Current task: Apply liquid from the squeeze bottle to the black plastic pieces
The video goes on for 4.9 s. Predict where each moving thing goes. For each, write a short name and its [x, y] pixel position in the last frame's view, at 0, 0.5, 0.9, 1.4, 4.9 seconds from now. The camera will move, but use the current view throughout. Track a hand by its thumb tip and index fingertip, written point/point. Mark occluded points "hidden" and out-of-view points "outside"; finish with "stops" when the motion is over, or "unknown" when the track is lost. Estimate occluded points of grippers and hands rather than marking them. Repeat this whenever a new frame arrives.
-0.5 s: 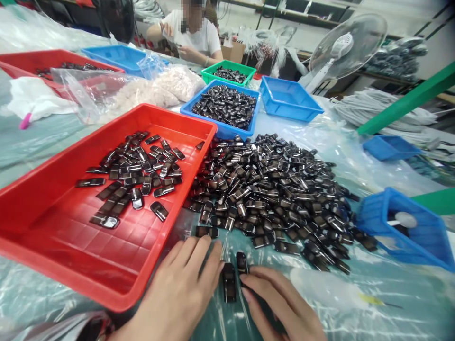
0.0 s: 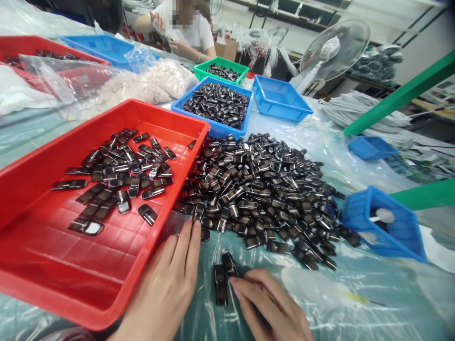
glossy black plastic piece: [201, 233] [214, 244] [246, 291] [247, 297] [222, 265]
left hand: [167, 267]/[207, 230] [190, 262]/[213, 233] [218, 298]/[243, 278] [231, 319]/[238, 282] [203, 247]/[198, 219]
right hand: [242, 290]/[230, 287] [240, 292]/[232, 280] [244, 301]/[247, 276] [247, 311]/[256, 276] unknown

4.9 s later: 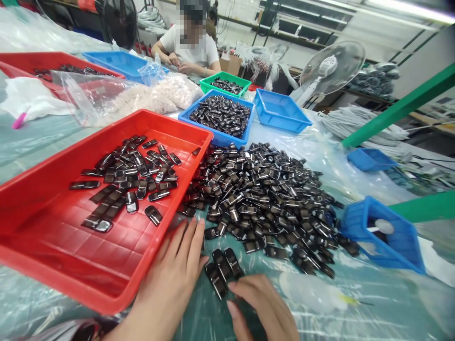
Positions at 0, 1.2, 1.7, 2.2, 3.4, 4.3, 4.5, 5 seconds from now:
glossy black plastic piece: [215, 279] [215, 279] [215, 279] [221, 288] [292, 323] [287, 320] [286, 327] outside
glossy black plastic piece: [223, 265] [221, 273] [221, 277] [214, 263] hidden hidden hidden hidden
left hand: [204, 247]/[201, 221] [233, 290]/[229, 248] [229, 295]/[226, 247] [213, 272]/[221, 242] [246, 299]/[263, 290] [246, 302]/[262, 288] [250, 309]/[265, 292] [257, 340]/outside

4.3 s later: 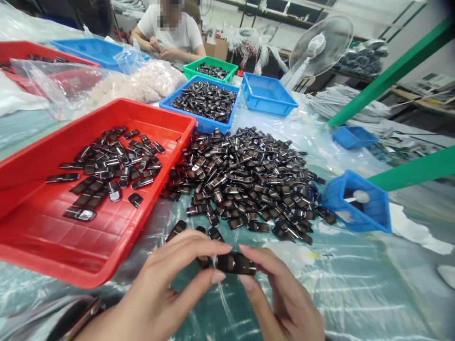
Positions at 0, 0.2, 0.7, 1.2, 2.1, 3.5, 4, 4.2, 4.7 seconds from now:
glossy black plastic piece: [235, 263] [234, 268] [235, 282] [237, 286] [188, 227] [187, 218] [208, 274] [207, 271] [207, 284]
glossy black plastic piece: [215, 234] [215, 234] [215, 234] [215, 234] [214, 235] [210, 223] [233, 249] [224, 259] [229, 257]
left hand: [220, 266]/[233, 251] [223, 270]/[234, 253] [228, 293]/[253, 296] [225, 301]/[247, 273] [190, 230]/[205, 242] [197, 220]/[190, 202] [228, 272]/[209, 230] [228, 271]/[211, 232] [232, 289]/[207, 237]
right hand: [245, 275]/[241, 250] [240, 280]/[235, 261] [227, 305]/[230, 315] [236, 316]/[239, 327] [222, 238]/[224, 222] [218, 228]/[219, 227] [237, 261]/[243, 256] [240, 260]/[242, 266] [236, 271]/[243, 272]

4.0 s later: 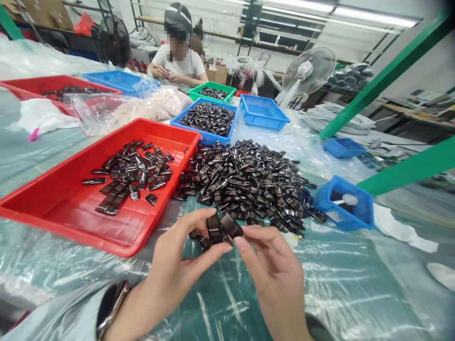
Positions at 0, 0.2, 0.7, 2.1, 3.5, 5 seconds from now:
glossy black plastic piece: [214, 229] [214, 229] [214, 233] [216, 238] [222, 250] hidden
glossy black plastic piece: [232, 227] [225, 235] [228, 233] [230, 235] [236, 261] hidden
left hand: [228, 241]/[214, 212] [228, 242]/[215, 214] [231, 251]/[213, 216] [230, 256]/[216, 218] [215, 261]/[231, 239] unknown
right hand: [236, 238]/[239, 233] [237, 238]/[239, 240] [234, 245]/[240, 244] [236, 256]/[242, 264] [256, 275]/[242, 269] unknown

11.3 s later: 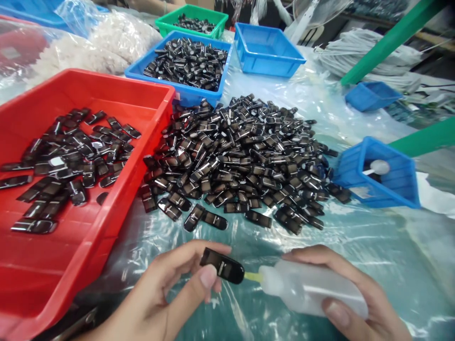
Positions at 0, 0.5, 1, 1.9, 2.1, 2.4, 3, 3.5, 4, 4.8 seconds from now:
translucent squeeze bottle with yellow nozzle: [311, 289] [303, 284] [300, 282] [301, 284] [316, 265] [299, 245] [292, 246] stops
glossy black plastic piece: [223, 266] [222, 267] [221, 267] [221, 266] [217, 258] [215, 255] [207, 243] [215, 258] [220, 273] hidden
left hand: [215, 263]/[228, 254] [216, 261]/[233, 258] [221, 258]/[233, 259] [223, 258]/[231, 255] [215, 248]/[225, 250] [208, 246]/[223, 249] [202, 239]/[210, 242] [209, 253]/[218, 258] [213, 263]/[220, 279] unknown
right hand: [322, 295]/[289, 260] [317, 285]/[285, 259] [314, 283]/[284, 259] [311, 280]/[283, 259] [324, 261]/[300, 233] [287, 254]/[291, 232] [227, 298]/[209, 302] [240, 268]/[240, 274] [242, 275]/[242, 275] unknown

